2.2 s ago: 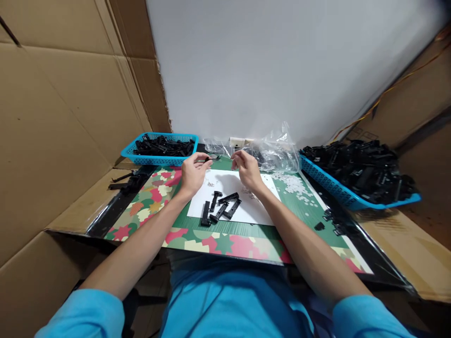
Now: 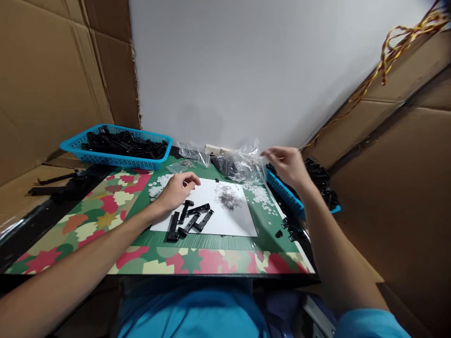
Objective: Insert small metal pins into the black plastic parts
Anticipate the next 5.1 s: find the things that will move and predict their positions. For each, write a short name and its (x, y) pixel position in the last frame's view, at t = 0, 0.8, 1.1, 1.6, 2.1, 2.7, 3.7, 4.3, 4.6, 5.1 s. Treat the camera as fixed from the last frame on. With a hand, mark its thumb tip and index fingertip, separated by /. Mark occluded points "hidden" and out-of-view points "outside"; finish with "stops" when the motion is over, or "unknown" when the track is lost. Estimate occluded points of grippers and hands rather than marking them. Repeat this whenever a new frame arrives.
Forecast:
left hand: (195, 183)/(199, 185) (181, 175)/(185, 174) (184, 178)/(188, 178) (195, 183)/(197, 188) (184, 175)/(189, 177) (187, 182)/(195, 182) (199, 186)/(198, 188) (198, 181)/(196, 183) (202, 186)/(202, 189) (205, 200)/(206, 197)
right hand: (264, 155)/(260, 159) (190, 189)/(192, 187) (190, 191)/(192, 190) (197, 182)/(199, 185) (191, 192)/(190, 191) (196, 184)/(197, 187) (196, 188)/(201, 185) (200, 181)/(198, 185) (207, 179)/(205, 181) (218, 177)/(218, 179)

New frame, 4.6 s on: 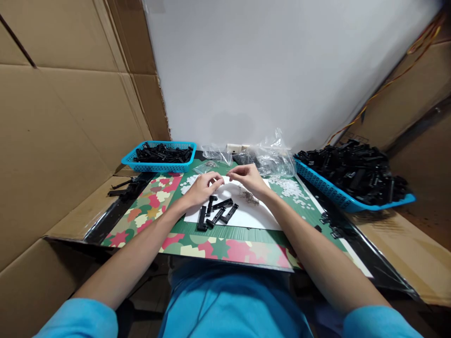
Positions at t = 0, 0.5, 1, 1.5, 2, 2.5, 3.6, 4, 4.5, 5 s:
black plastic part: (222, 204) (220, 202) (214, 181) (223, 178) (224, 188) stops
left hand: (225, 182)/(226, 185) (229, 194)/(230, 192) (215, 173)/(219, 171) (221, 173)/(217, 175) (226, 192)/(224, 188) (229, 198)/(230, 192) (231, 195)/(232, 193) stops
right hand: (228, 175)/(228, 177) (240, 172)/(241, 175) (234, 174)/(234, 177) (236, 172)/(237, 175) (238, 185)/(237, 189) (237, 187)/(237, 190) (234, 187)/(233, 189) (234, 186)/(233, 189) (235, 174)/(233, 179) (232, 174)/(236, 178)

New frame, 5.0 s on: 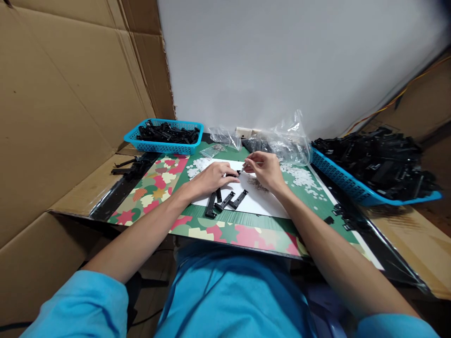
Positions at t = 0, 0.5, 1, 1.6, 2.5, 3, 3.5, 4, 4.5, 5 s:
black plastic part: (233, 175) (233, 175) (233, 172) (232, 172) (233, 172) (233, 171) (229, 158) (217, 147) (217, 150) (224, 153)
left hand: (239, 179)/(240, 180) (238, 181)/(239, 182) (234, 171)/(233, 177) (232, 167)/(228, 174) (231, 167)/(227, 174) (231, 166)/(229, 174) (228, 161)/(231, 155) (218, 149)/(218, 144) (219, 152)/(221, 148) (228, 155)/(227, 149)
right hand: (243, 158)/(246, 163) (241, 159)/(245, 164) (241, 157)/(246, 163) (240, 157)/(246, 164) (243, 154)/(248, 161) (241, 158)/(245, 164) (251, 173)/(254, 176) (227, 172)/(230, 173) (227, 176)/(228, 177) (235, 160)/(234, 159)

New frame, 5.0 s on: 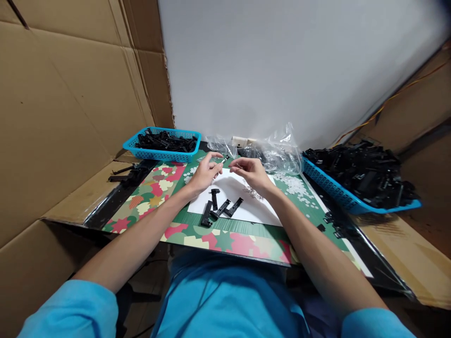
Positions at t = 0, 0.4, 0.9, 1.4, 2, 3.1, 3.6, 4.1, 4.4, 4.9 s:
black plastic part: (221, 161) (227, 163) (232, 170) (213, 158) (208, 156) (209, 158) (206, 156) (203, 154) (202, 153) (215, 156)
left hand: (224, 164)/(223, 158) (232, 171)/(228, 158) (228, 161)/(230, 172) (207, 149)/(210, 160) (200, 151)/(204, 157) (202, 152)/(205, 159) (199, 151)/(202, 157) unknown
right hand: (231, 168)/(230, 167) (234, 166)/(235, 165) (235, 167)/(236, 166) (236, 176)/(237, 179) (219, 183)/(214, 185) (213, 179)/(216, 181) (214, 176)/(216, 176) (211, 172)/(211, 172) (213, 173)/(212, 175) (226, 160)/(228, 162)

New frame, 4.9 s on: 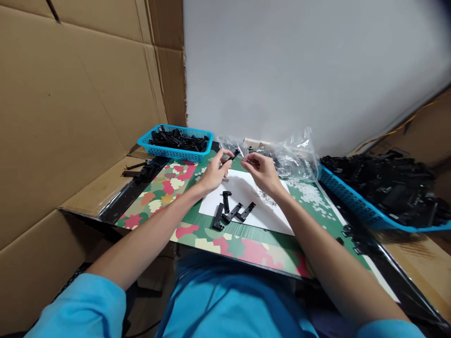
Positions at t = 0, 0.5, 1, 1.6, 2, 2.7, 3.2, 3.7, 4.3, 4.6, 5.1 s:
black plastic part: (230, 158) (231, 166) (233, 170) (232, 172) (237, 170) (229, 163) (225, 160) (230, 164) (228, 161) (230, 163) (234, 167)
left hand: (233, 161)/(233, 158) (239, 166)/(238, 169) (243, 171)/(240, 173) (242, 170)/(241, 174) (239, 170)/(240, 166) (234, 163)/(233, 160) (227, 157)/(227, 158) (232, 161)/(231, 162) (229, 161)/(229, 160) unknown
right hand: (241, 163)/(243, 165) (240, 165)/(240, 166) (243, 167)/(243, 169) (243, 169)/(243, 173) (249, 167)/(251, 171) (245, 169)/(244, 172) (249, 179)/(249, 180) (242, 188)/(242, 186) (259, 180)/(262, 183) (247, 178)/(246, 180) (258, 190)/(259, 189)

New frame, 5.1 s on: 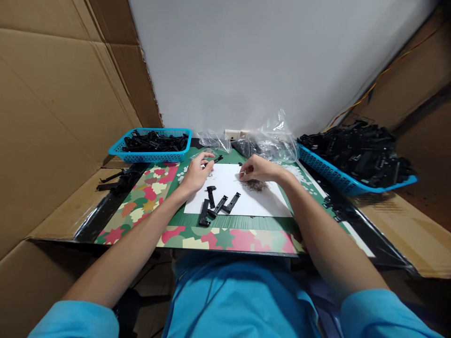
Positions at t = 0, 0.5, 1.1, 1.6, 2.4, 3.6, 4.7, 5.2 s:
black plastic part: (214, 161) (218, 164) (219, 163) (213, 151) (211, 153) (214, 154) (216, 155) (219, 155)
left hand: (215, 161)/(215, 158) (219, 164)/(220, 161) (219, 165)/(220, 160) (218, 160)/(220, 161) (216, 157)/(214, 160) (221, 165)/(218, 153) (216, 167)/(221, 155) (219, 168)/(226, 154)
right hand: (241, 180)/(242, 179) (238, 176)/(240, 176) (238, 176)/(240, 178) (223, 161)/(226, 165) (218, 160)/(218, 162) (224, 164)/(219, 167) (220, 165)/(217, 168) (220, 168)/(218, 158)

